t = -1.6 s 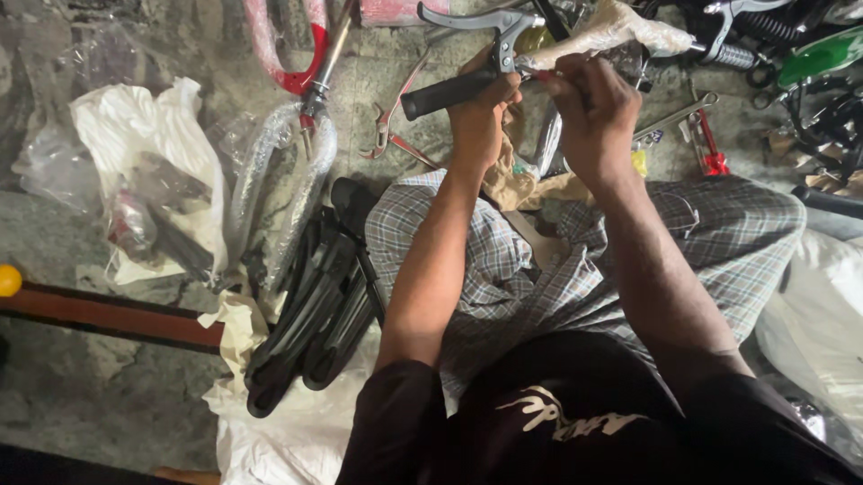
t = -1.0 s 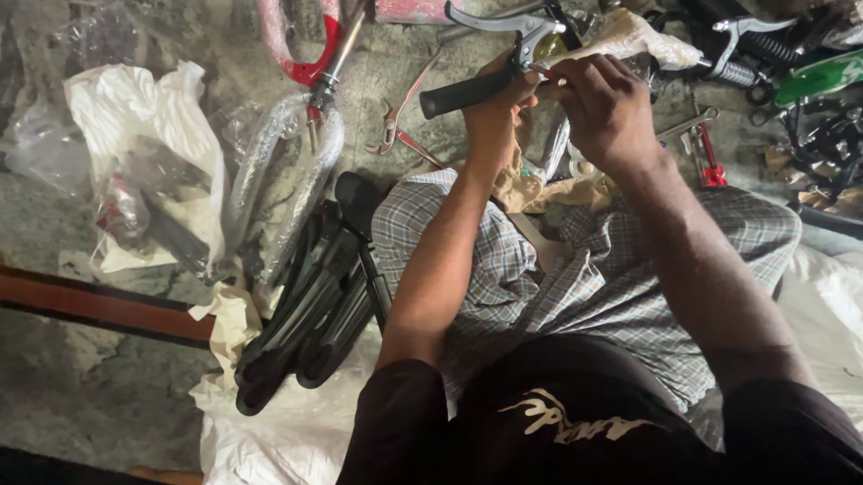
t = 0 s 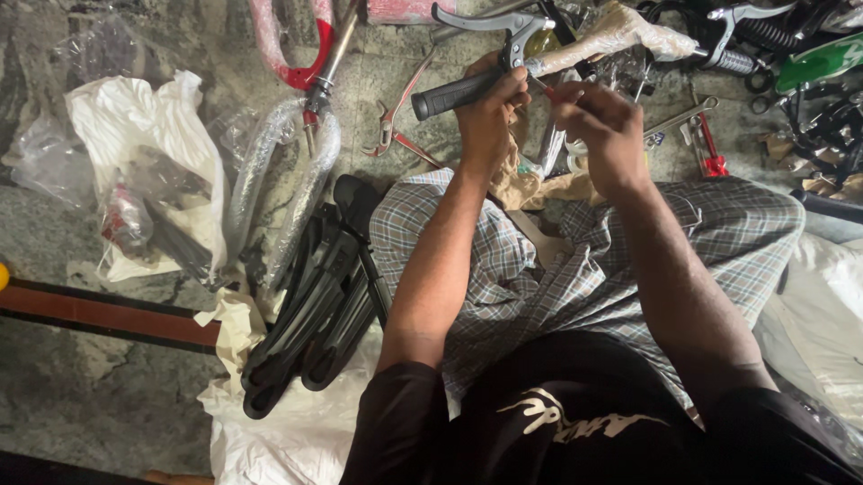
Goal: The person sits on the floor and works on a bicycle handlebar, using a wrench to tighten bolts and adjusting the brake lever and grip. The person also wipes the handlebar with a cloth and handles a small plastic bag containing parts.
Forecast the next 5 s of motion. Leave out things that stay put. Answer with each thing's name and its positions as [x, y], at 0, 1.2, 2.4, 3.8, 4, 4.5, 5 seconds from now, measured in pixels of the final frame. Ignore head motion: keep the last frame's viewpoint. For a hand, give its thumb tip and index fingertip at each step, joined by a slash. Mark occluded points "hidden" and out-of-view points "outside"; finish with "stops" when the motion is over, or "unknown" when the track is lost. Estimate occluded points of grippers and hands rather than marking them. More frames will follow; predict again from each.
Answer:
bicycle handlebar with brake levers: [618, 28] [614, 26] [607, 30] [608, 39] [608, 42] [605, 52] [611, 55]
red Y-shaped socket wrench: [556, 94] [533, 86] [528, 80] hidden hidden [746, 102] [738, 98]
left hand: [518, 73]/[509, 57] [516, 79]/[506, 58] [508, 72]/[500, 55] [499, 82]/[494, 73] [495, 82]/[489, 73] [482, 88]/[480, 77] [483, 90]/[480, 75]
right hand: [569, 106]/[557, 93] [544, 80]/[533, 82] [556, 99]/[550, 70] [515, 68]/[524, 84] [526, 80]/[532, 67] [747, 102]/[752, 106] [752, 98]/[757, 96]

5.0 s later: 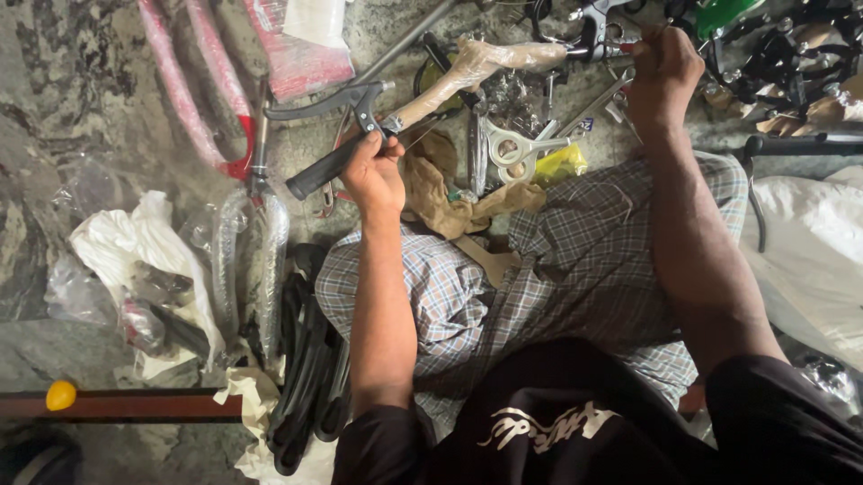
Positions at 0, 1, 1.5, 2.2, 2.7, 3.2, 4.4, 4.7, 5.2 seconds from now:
bicycle handlebar with brake levers: [479, 58] [477, 59] [474, 56] [477, 60] [485, 48] [475, 64] [456, 126] [454, 125] [449, 126]
red Y-shaped socket wrench: [631, 48] [623, 53] [619, 55] [632, 52] [650, 50] [630, 62] [611, 117] [626, 116] [593, 121]
left hand: [371, 134]/[367, 120] [372, 135]/[366, 124] [376, 132]/[369, 120] [375, 133]/[369, 125] [377, 125]/[372, 119] [368, 134]/[363, 125] [573, 92]/[550, 71] [574, 93]/[550, 78] [561, 101]/[548, 82]
right hand: [645, 43]/[649, 41] [638, 46]/[625, 49] [647, 22]/[635, 32] [660, 36]/[654, 45] [655, 55]/[651, 50] [648, 81]/[645, 61] [605, 88]/[587, 108] [612, 130]/[614, 118] [564, 118]/[571, 104]

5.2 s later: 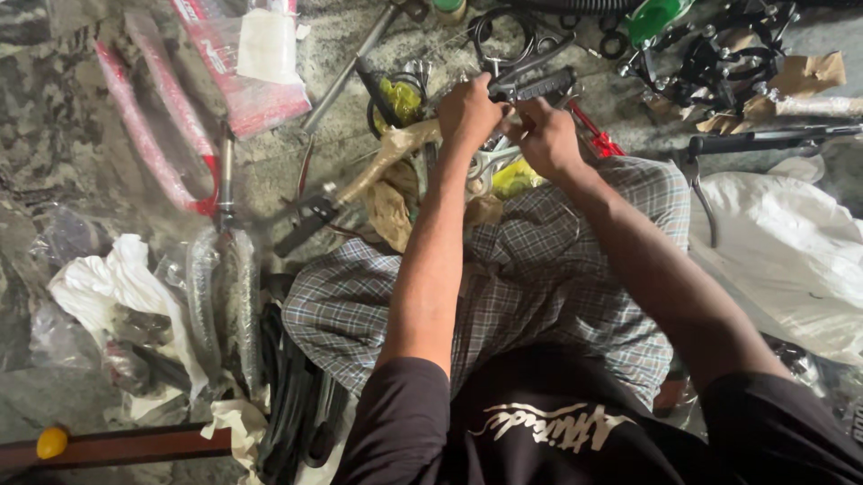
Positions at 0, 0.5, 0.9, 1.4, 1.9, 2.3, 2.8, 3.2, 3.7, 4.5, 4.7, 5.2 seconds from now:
bicycle handlebar with brake levers: [401, 139] [392, 140] [383, 144] [370, 147] [360, 153] [303, 159] [300, 165] [311, 163] [355, 180] [371, 173] [376, 173] [394, 189]
red Y-shaped socket wrench: [523, 124] [526, 133] [503, 137] [496, 142] [487, 152] [525, 137] [502, 89] stops
crumpled brown paper wrapping: [392, 209] [392, 209] [392, 209] [392, 209] [392, 209] [392, 209] [392, 209] [402, 236] [396, 232] stops
left hand: [506, 105]/[491, 88] [500, 111]/[497, 93] [484, 110]/[472, 94] [488, 119]/[475, 104] [469, 125]/[452, 99] [404, 102]/[379, 73] [412, 109]/[385, 115] [426, 114]/[399, 119] [472, 150]/[450, 123] [358, 134]/[355, 148] [371, 133]/[363, 144] [366, 123]/[365, 126]
right hand: [506, 121]/[513, 107] [543, 104]/[514, 114] [513, 147]/[517, 134] [480, 146]/[491, 117] [466, 172]/[463, 151] [515, 145]/[513, 129] [413, 260]/[404, 239] [473, 211]/[471, 195] [453, 250]/[455, 225] [456, 195]/[449, 184] [450, 212]/[452, 202] [446, 205]/[443, 183]

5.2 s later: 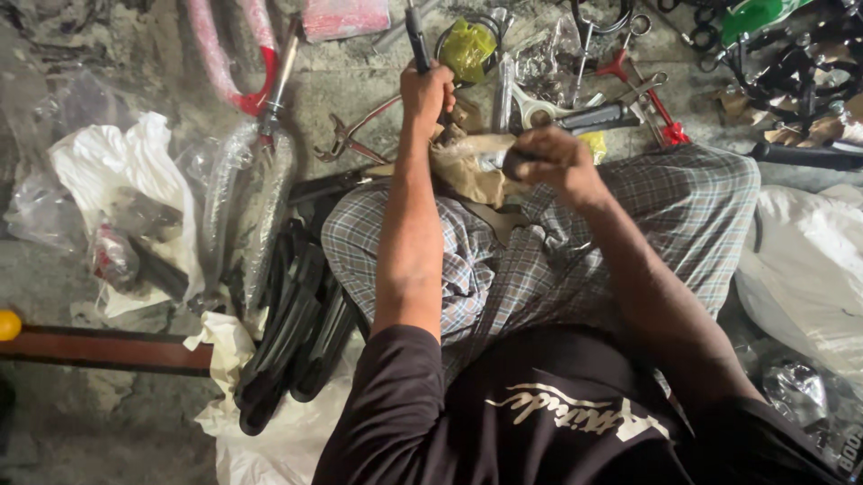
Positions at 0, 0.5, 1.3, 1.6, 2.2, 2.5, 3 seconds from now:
round black stem cap: [518, 163] [477, 3] [459, 7] [452, 8] [462, 31] [463, 46] [457, 60]
left hand: [444, 69]/[442, 72] [480, 81]/[478, 78] [488, 80]/[486, 78] [487, 71]/[481, 79] [490, 67]/[482, 55] [480, 63]/[474, 49] [483, 60]/[469, 53]
right hand: [521, 167]/[521, 145] [471, 24]/outside outside [447, 36]/[444, 4] [446, 65]/[463, 30] [446, 65]/[468, 40] [448, 42]/[457, 26]

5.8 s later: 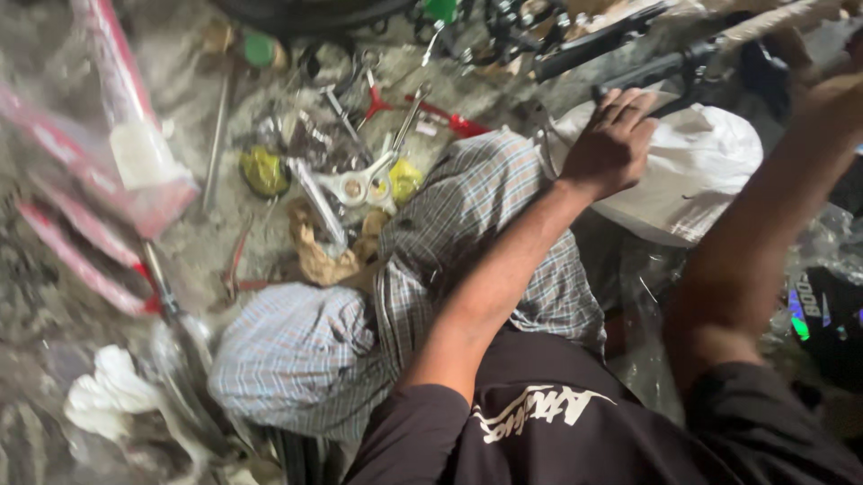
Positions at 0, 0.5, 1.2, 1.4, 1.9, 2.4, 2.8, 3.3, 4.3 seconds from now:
metal post in clear plastic sleeve: [317, 199] [317, 199] [325, 199] [322, 203] [305, 256] [330, 218] [331, 217] [348, 211] [322, 237]
short black tube: hidden hidden hidden hidden hidden hidden hidden [292, 216] [242, 254]
left hand: [645, 141]/[650, 122] [388, 197]/[361, 172] [260, 241]/[254, 236] [290, 232]/[282, 227] [236, 257]/[248, 244] [260, 237]/[263, 233] [270, 240]/[268, 245] [302, 237]/[312, 244] [251, 250]/[273, 242]

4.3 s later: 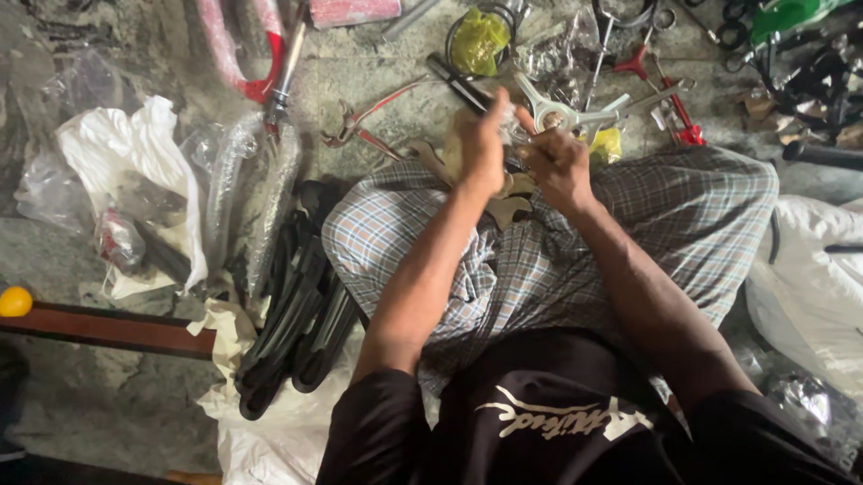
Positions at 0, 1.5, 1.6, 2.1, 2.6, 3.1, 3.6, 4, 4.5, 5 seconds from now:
metal post in clear plastic sleeve: [512, 129] [554, 117] [587, 113] [634, 111] [625, 112] [622, 116] [593, 105] [603, 111] [606, 125] [600, 126]
short black tube: [458, 84] [506, 75] stops
left hand: [488, 88]/[504, 98] [522, 96]/[515, 91] [545, 107]/[544, 102] [592, 134]/[584, 135] [611, 128]/[607, 127] [605, 135]/[593, 147] [578, 121]/[576, 134] [576, 119]/[576, 144] [587, 121]/[583, 137] [591, 145]/[585, 154]
right hand: [525, 155]/[528, 155] [547, 141]/[556, 127] [589, 120]/[600, 92] [704, 88]/[692, 71] [656, 107]/[654, 92] [654, 99]/[649, 106] [597, 111]/[599, 120] [624, 118]/[617, 120] [637, 108]/[630, 103] [624, 109]/[616, 119]

